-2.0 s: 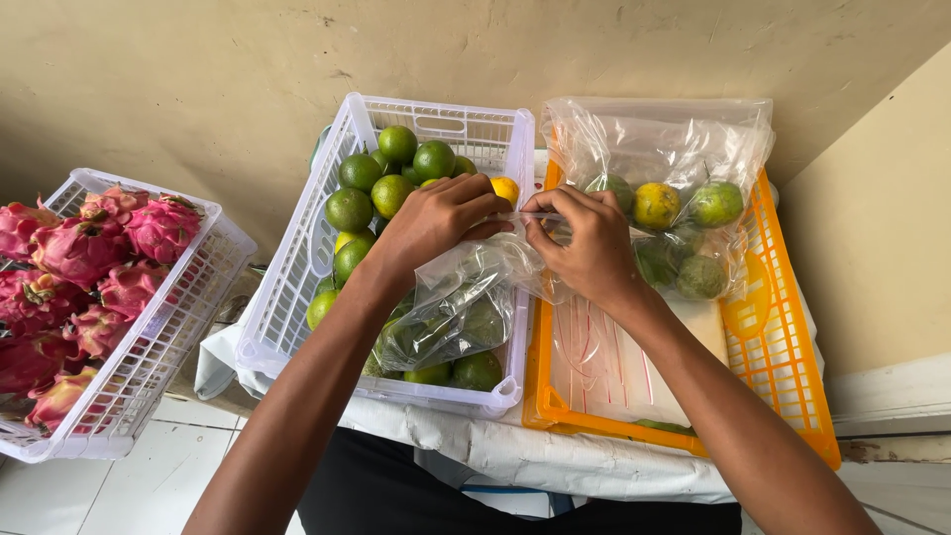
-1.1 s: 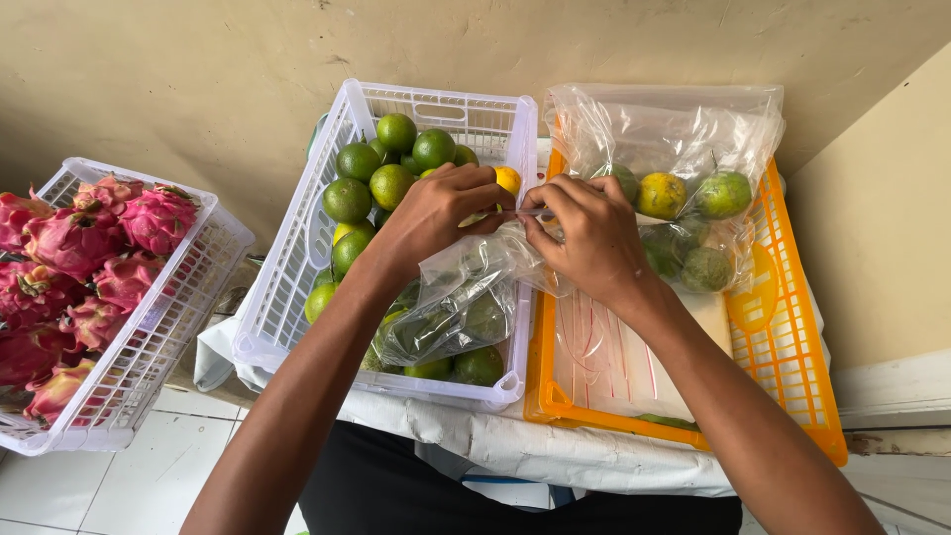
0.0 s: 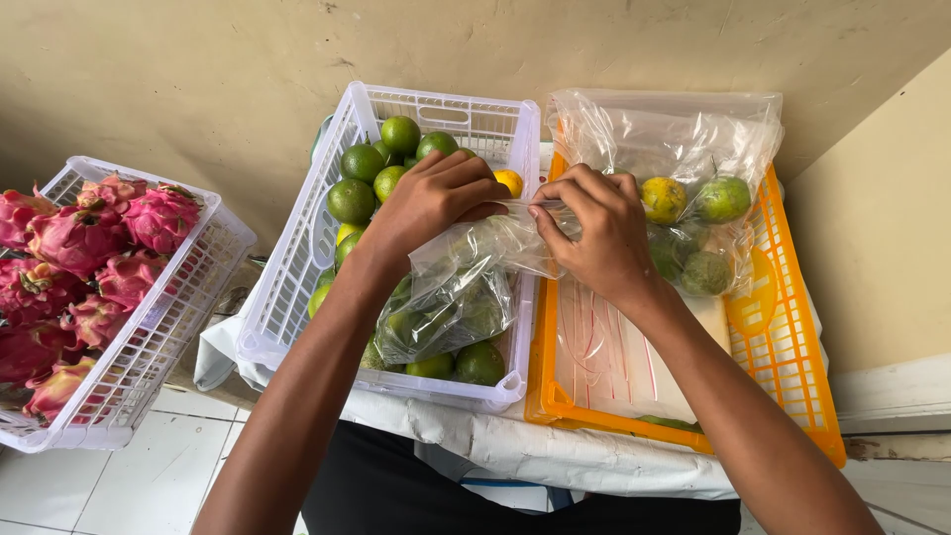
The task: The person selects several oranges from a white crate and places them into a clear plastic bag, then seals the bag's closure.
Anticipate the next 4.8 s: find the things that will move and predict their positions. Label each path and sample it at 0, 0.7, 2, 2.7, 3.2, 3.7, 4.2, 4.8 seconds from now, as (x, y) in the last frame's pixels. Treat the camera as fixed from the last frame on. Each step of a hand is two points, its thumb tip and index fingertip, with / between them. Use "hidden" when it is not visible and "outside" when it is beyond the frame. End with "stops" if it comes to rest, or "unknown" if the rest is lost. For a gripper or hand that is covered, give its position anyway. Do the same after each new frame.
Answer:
left hand: (511, 202)/(497, 200) (513, 201)/(499, 208) (518, 210)/(498, 217) (495, 188)/(489, 191) (516, 206)/(500, 207) (513, 202)/(502, 205) (515, 194)/(502, 192) (518, 203)/(508, 201)

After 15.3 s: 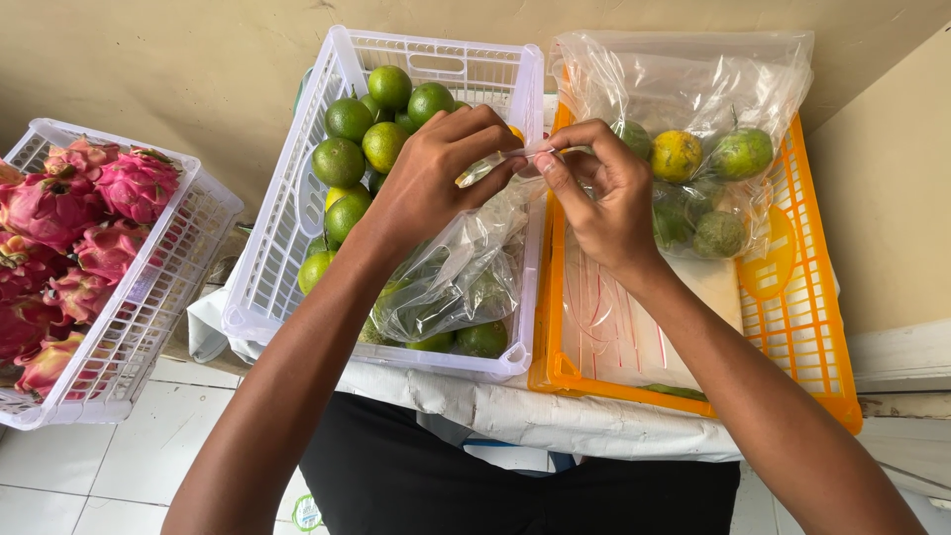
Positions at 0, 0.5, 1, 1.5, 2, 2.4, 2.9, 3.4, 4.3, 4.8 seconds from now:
clear plastic zip bag: (468, 250) (470, 251) (472, 249) (471, 251) (472, 246) (474, 244) (474, 243) (469, 253) (483, 235) (485, 224)
left hand: (524, 161)/(515, 160) (528, 162)/(519, 161) (531, 160)/(524, 154) (530, 162)/(523, 156) (525, 158)/(518, 152) (519, 155)/(510, 154) (511, 141)/(499, 145) (508, 146)/(500, 158) (497, 131)/(482, 142) (495, 125)/(484, 133)
right hand: (546, 156)/(546, 147) (540, 163)/(541, 150) (555, 148)/(548, 142) (543, 163)/(544, 154) (539, 157)/(539, 146) (536, 162)/(542, 145) (526, 155)/(593, 86) (534, 149)/(543, 140) (574, 114)/(578, 128) (592, 113)/(585, 120)

